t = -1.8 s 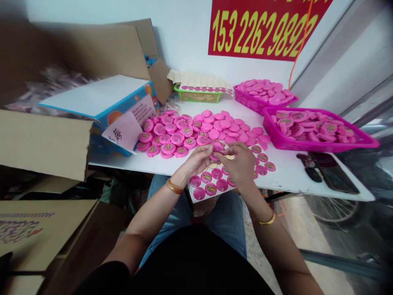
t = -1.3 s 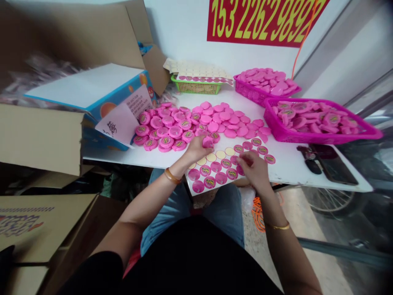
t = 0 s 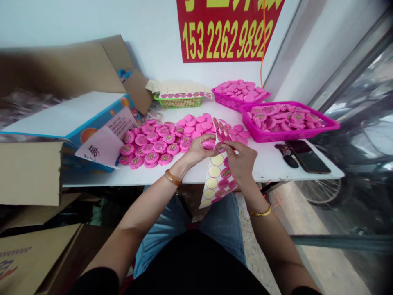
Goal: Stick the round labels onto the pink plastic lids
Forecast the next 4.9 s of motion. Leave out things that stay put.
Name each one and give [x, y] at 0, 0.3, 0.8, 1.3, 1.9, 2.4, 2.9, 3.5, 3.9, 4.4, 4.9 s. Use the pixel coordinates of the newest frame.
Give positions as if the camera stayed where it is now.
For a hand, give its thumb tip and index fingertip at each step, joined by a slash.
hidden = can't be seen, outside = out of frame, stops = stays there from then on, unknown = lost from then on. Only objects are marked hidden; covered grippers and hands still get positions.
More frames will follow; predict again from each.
sheet of round labels: [220, 166] [215, 162] [197, 162] [192, 160] stops
pink plastic lid: [209, 144] [198, 135] hidden hidden [168, 147] [171, 144] [179, 150] [176, 147] [180, 148] stops
round pink label with yellow logo: [220, 147] [210, 134] [205, 131] [196, 132] [190, 135] [194, 139] [196, 142] [197, 143] [186, 148] [183, 148] [181, 148]
left hand: [221, 153]/[219, 141] [212, 138]/[209, 132] [202, 125]/[199, 128] [178, 123]/[177, 121] [164, 134]/[177, 142] [166, 140]/[176, 139] [173, 149]/[183, 140] [170, 146]/[174, 140] [173, 146]/[181, 137] [176, 147]/[183, 139] [177, 147]/[183, 137]
right hand: [224, 144]/[221, 142] [215, 132]/[210, 132] [209, 131]/[208, 131] [201, 130]/[204, 132] [196, 132]/[198, 135] [197, 142]/[200, 136] [199, 141]/[197, 131] [201, 144]/[203, 143] [191, 146]/[190, 143] [187, 146]/[197, 137] [186, 146]/[199, 136]

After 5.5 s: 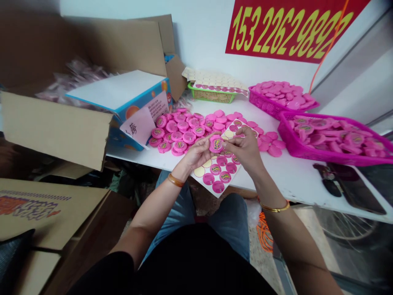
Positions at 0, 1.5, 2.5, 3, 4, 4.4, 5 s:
sheet of round labels: [223, 160] [223, 160] [223, 160] [230, 156] [243, 165] [241, 162] [231, 154]
round pink label with yellow logo: hidden hidden hidden [238, 160] [251, 158] [248, 157] [285, 162]
right hand: [222, 143]/[233, 132] [222, 146]/[234, 136] [252, 147]/[253, 145] [233, 164]/[236, 152] [259, 157]/[254, 153] [255, 158]/[252, 157] [293, 166]/[290, 170]

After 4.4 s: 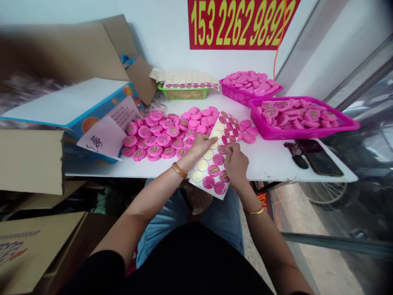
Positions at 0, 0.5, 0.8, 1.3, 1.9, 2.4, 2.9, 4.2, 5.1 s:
sheet of round labels: [217, 156] [207, 150] stops
pink plastic lid: hidden hidden [255, 133] [211, 138] [188, 142] [186, 142] [185, 143] [188, 144] [192, 145]
round pink label with yellow logo: [223, 149] [254, 148] [261, 146] [228, 138] [202, 139] [202, 138] [194, 142] [189, 144] [193, 144]
left hand: [217, 138]/[210, 145] [252, 141]/[253, 135] [257, 138]/[258, 131] [205, 135]/[211, 125] [181, 140]/[184, 131] [180, 141]/[186, 131] [179, 143]/[187, 131] [183, 144]/[189, 136] [186, 145]/[186, 145]
right hand: [229, 149]/[227, 148] [262, 151]/[261, 154] [274, 152]/[270, 154] [236, 141]/[236, 142] [209, 138]/[212, 140] [205, 139]/[205, 132] [199, 139]/[200, 137] [193, 141]/[194, 142] [197, 141]/[198, 143]

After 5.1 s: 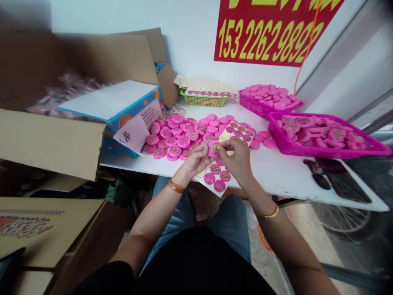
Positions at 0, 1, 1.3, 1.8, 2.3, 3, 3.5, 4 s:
sheet of round labels: [225, 158] [230, 158] [237, 168] [236, 169] [233, 164] [225, 152] [221, 152] [221, 152]
pink plastic lid: [214, 149] [201, 159] [208, 161] [222, 164] hidden hidden [205, 150] [194, 152]
round pink label: hidden hidden hidden [244, 171] [238, 165] [227, 150] [217, 157] [212, 148]
left hand: [208, 149]/[208, 149] [214, 164]/[205, 167] [229, 173]/[231, 171] [235, 183]/[239, 172] [234, 157]/[230, 158] [212, 145]/[209, 138] [216, 156]/[217, 156] [207, 147]/[204, 149]
right hand: [220, 146]/[220, 148] [235, 190]/[231, 183] [248, 198]/[241, 182] [248, 170]/[246, 167] [244, 166]/[241, 163] [232, 149]/[232, 153] [223, 154]/[220, 158] [225, 151]/[224, 147]

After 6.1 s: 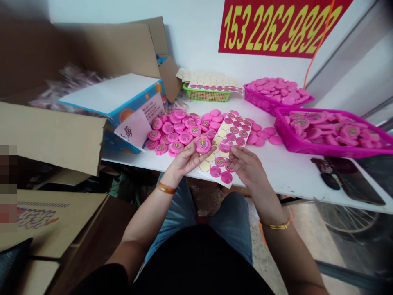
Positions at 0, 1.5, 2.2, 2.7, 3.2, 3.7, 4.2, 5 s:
sheet of round labels: [226, 149] [226, 149] [226, 149] [226, 149] [226, 149] [226, 149] [226, 149] [239, 152]
pink plastic lid: [203, 145] [207, 147] [210, 148] [211, 149] [211, 148] [212, 151] [180, 121] hidden
round pink label: [226, 146] [213, 148] [211, 148] [211, 148] [212, 148] [212, 150] hidden hidden
round pink label with yellow logo: hidden hidden hidden hidden hidden hidden [220, 161] [236, 162]
left hand: [197, 143]/[206, 140] [204, 147]/[206, 140] [208, 150]/[212, 137] [208, 151]/[211, 138] [207, 151]/[210, 138] [208, 153]/[209, 151] [187, 129]/[188, 122] [230, 173]/[232, 164]
right hand: [231, 149]/[234, 149] [220, 151]/[222, 152] [217, 151]/[219, 153] [218, 151]/[220, 152] [218, 151]/[218, 152] [211, 151]/[224, 152] [249, 146]/[249, 147] [242, 160]/[240, 156]

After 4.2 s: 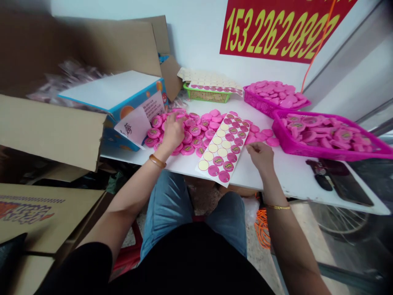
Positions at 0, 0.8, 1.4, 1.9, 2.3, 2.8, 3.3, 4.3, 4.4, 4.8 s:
pink plastic lid: hidden hidden hidden hidden hidden [252, 135] [215, 135] [208, 145] stops
round pink label with yellow logo: [218, 161] [234, 161] [234, 158] [231, 159] [223, 161] [241, 153] [236, 148] [226, 145] [224, 146] [222, 146]
left hand: [187, 128]/[188, 121] [227, 172]/[229, 163] [230, 166]/[234, 159] [235, 164]/[235, 156] [250, 136]/[252, 136] [252, 145]/[257, 132] [212, 128]/[219, 128] [204, 142]/[212, 142] stops
right hand: [247, 146]/[246, 147] [239, 159]/[238, 155] [241, 157]/[238, 155] [241, 158]/[238, 157] [231, 163]/[229, 159] [250, 151]/[247, 156] [245, 147]/[244, 150] [230, 146]/[231, 144] stops

